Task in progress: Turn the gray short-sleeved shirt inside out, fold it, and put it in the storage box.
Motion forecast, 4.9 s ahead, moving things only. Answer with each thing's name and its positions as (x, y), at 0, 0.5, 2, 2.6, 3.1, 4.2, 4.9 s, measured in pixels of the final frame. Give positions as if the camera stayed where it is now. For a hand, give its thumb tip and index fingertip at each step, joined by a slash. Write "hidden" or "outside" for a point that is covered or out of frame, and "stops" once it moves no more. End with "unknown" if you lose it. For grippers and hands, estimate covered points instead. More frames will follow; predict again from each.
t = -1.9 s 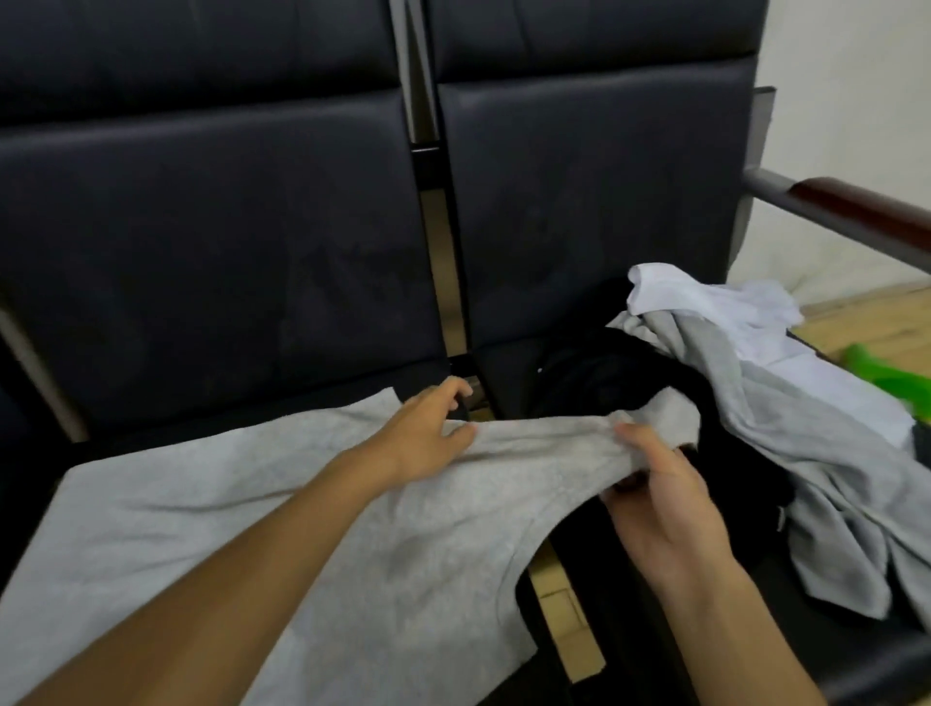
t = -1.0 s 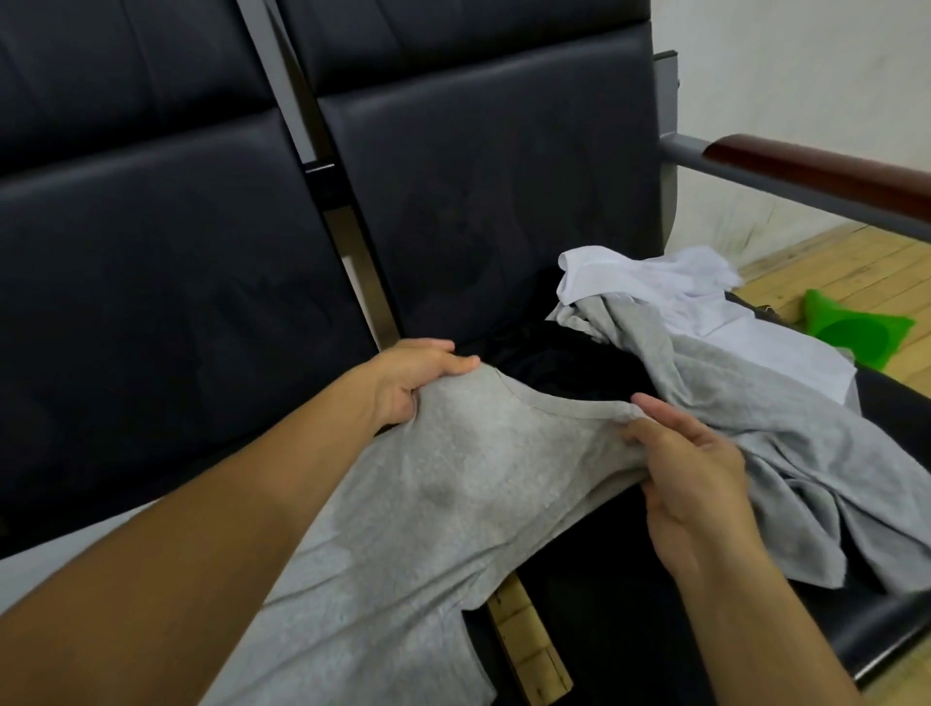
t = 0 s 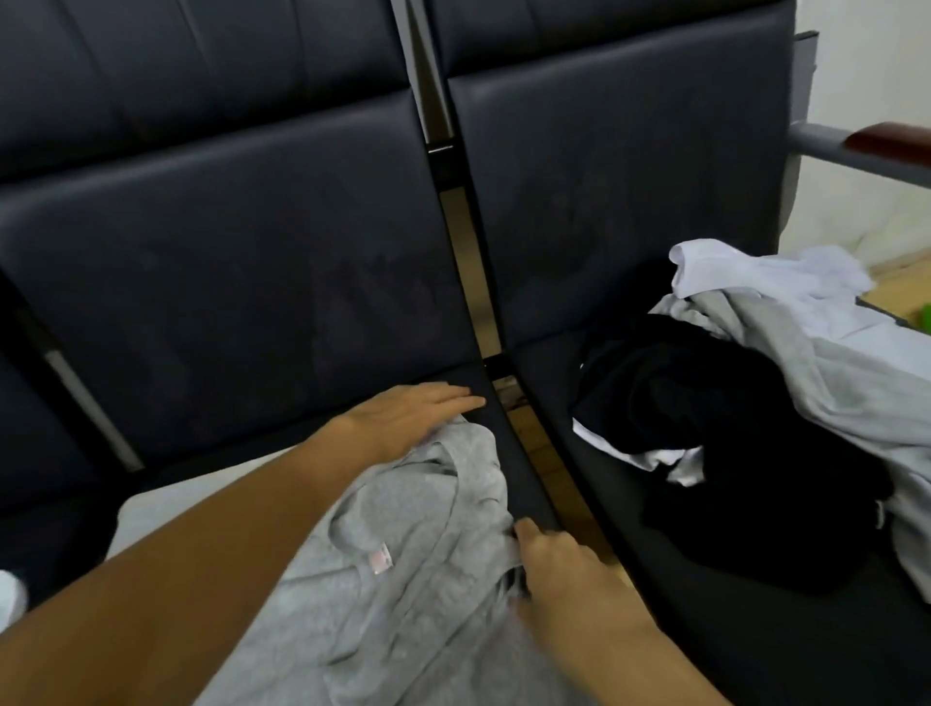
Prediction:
gray sleeveless shirt: (378, 604) (341, 588) outside (297, 681) outside (429, 669) hidden
left hand: (441, 434)/(482, 396) (362, 391)/(361, 392) outside (34, 526)/(59, 512) outside (357, 593)/(333, 551) unknown
right hand: (515, 570)/(509, 512) (607, 445)/(580, 454) (418, 422)/(433, 438) (435, 325)/(427, 340) (465, 697)/(404, 662) (483, 682)/(504, 595) unknown

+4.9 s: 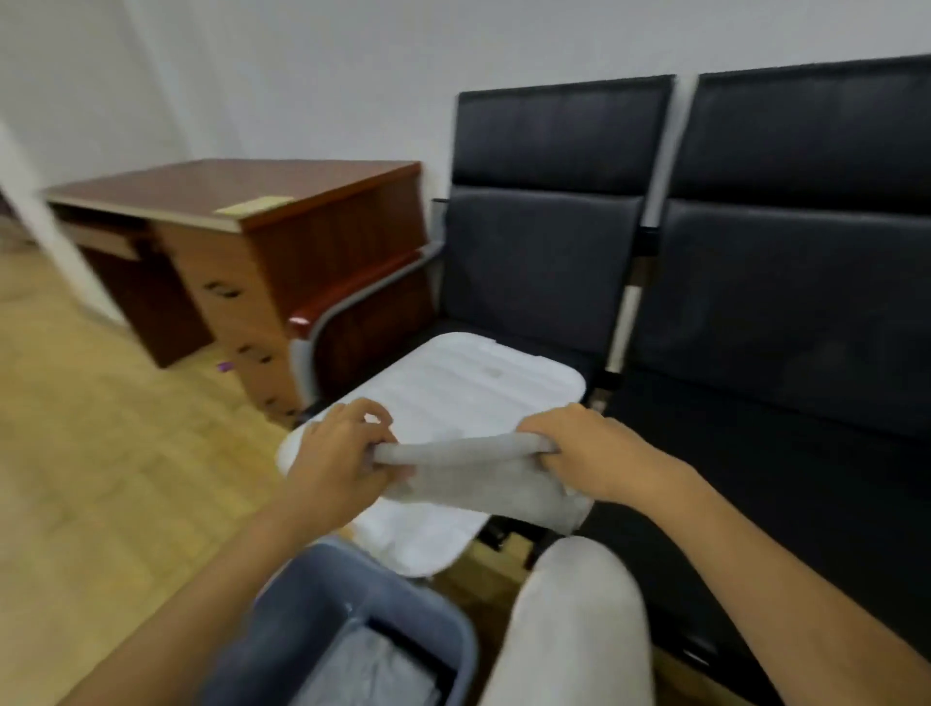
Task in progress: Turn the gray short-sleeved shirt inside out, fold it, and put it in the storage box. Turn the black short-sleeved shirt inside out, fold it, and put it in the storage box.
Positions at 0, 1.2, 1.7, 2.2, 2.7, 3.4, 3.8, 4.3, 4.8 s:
gray sleeveless shirt: (480, 477) outside hidden hidden hidden hidden hidden hidden hidden
black sleeveless shirt: outside outside outside outside outside (822, 440) (755, 442) (722, 462) (738, 444)
left hand: (409, 470)/(400, 470) (392, 528)/(401, 543) (872, 544)/(887, 552) (836, 539)/(844, 552) (770, 512)/(785, 520) (687, 467)/(686, 476) (688, 407)/(703, 411) (582, 357)/(594, 357) (550, 384)/(562, 352)
right hand: (549, 447)/(532, 462) (411, 552)/(421, 559) outside outside outside outside (811, 492)/(815, 431) (801, 525)/(795, 505) outside/(906, 475)

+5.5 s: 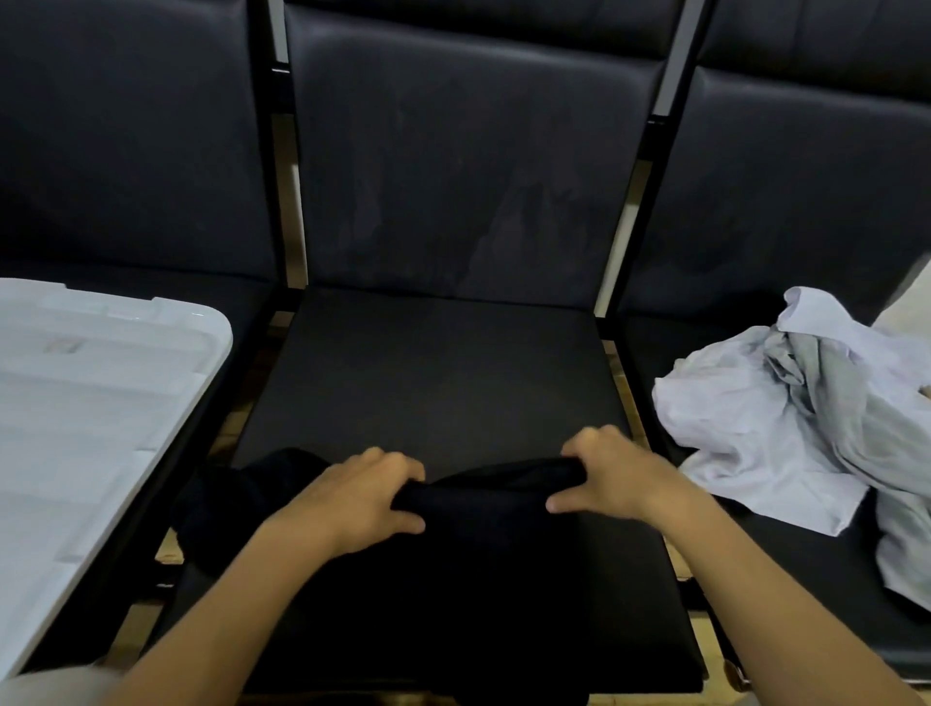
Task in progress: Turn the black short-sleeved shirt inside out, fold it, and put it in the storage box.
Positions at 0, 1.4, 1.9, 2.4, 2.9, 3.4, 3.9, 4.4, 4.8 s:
black sleeveless shirt: (458, 539) (543, 442) (461, 454) (452, 436) (506, 451) (495, 452) (509, 457) (555, 455) (615, 469)
left hand: (430, 515)/(431, 472) (510, 434)/(506, 463) (376, 348)/(354, 315) (521, 465)/(525, 452) (448, 382)/(435, 402) (435, 376)/(390, 405) (420, 383)/(399, 388) (500, 393)/(486, 414) (500, 445)/(522, 450)
right hand: (540, 510)/(559, 471) (721, 255)/(696, 254) (564, 569)/(554, 532) (596, 381)/(576, 384) (711, 330)/(697, 325) (642, 348)/(649, 339) (634, 336)/(598, 370) (658, 318)/(616, 352) (774, 293)/(744, 314)

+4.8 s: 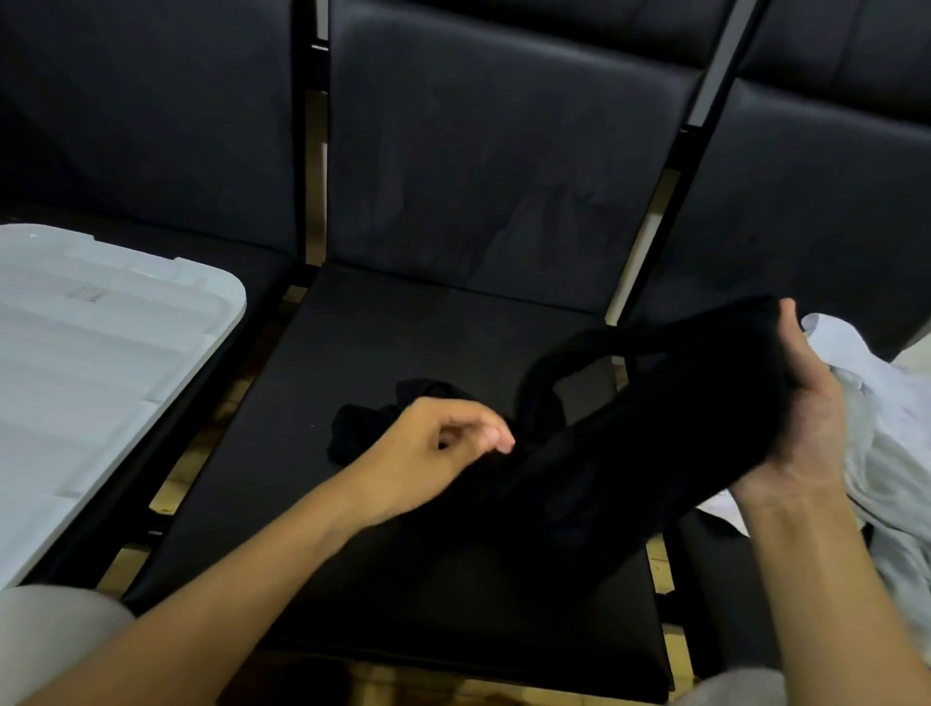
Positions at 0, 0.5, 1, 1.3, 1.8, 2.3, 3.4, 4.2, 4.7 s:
black sleeveless shirt: (596, 466) (706, 454) (738, 269) hidden hidden hidden (550, 488) (625, 178) (482, 444)
left hand: (490, 433)/(511, 441) (566, 493)/(555, 444) unknown
right hand: (778, 308)/(742, 325) outside/(887, 60) unknown

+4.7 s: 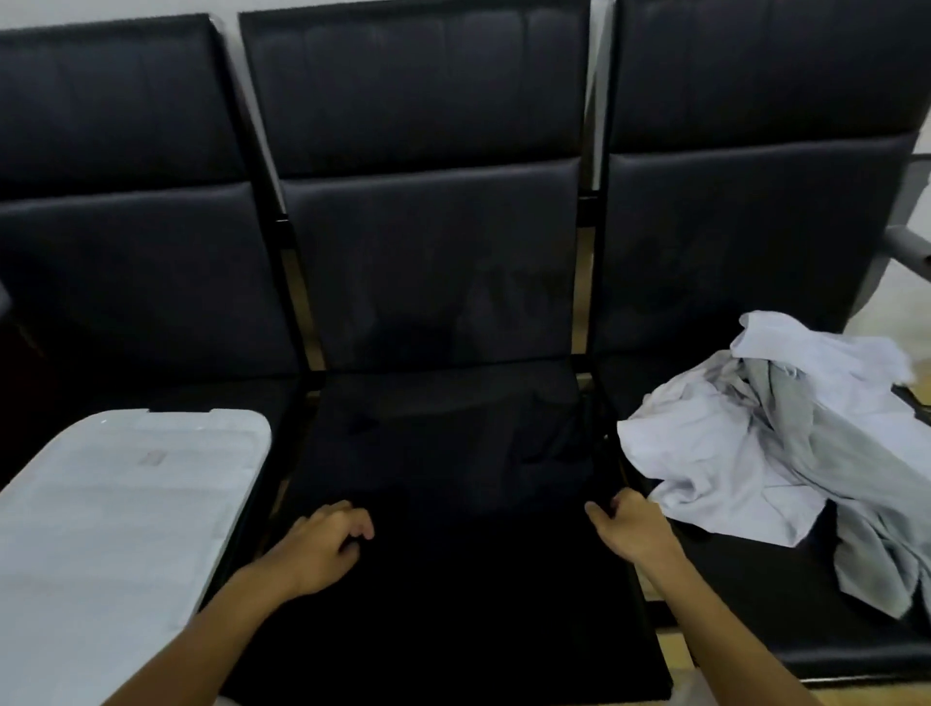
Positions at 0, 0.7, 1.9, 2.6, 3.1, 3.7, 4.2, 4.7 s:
black sleeveless shirt: (465, 517) (508, 477) (568, 455) (566, 450) (514, 425) (471, 474) (456, 462) (373, 341)
left hand: (350, 547)/(368, 545) (480, 454)/(478, 403) (667, 370)/(665, 359) (642, 319)/(648, 333) (453, 372)/(458, 372) (494, 421)/(521, 420) (377, 351)/(389, 340) (73, 219)/(97, 200)
right hand: (585, 502)/(607, 521) (586, 468)/(594, 479) (715, 460)/(726, 469) (704, 442)/(708, 436) (551, 475)/(540, 471) (539, 502)/(544, 495) (571, 479)/(562, 453) (700, 111)/(601, 88)

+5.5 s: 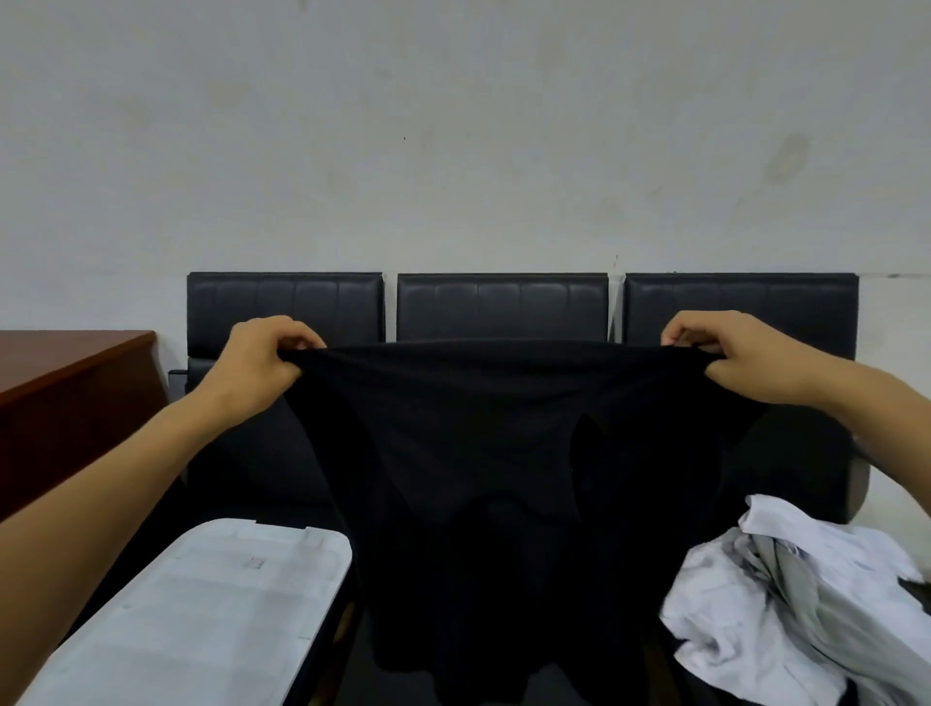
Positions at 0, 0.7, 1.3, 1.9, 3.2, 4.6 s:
black sleeveless shirt: (516, 502) (502, 547) (501, 616) (505, 689) (586, 696) outside
left hand: (295, 367)/(325, 355) (339, 468)/(341, 459) (389, 527)/(403, 519) outside (584, 656)/(573, 628) outside
right hand: (710, 368)/(664, 361) (664, 455)/(640, 448) (591, 515)/(575, 512) outside outside/(650, 695) outside

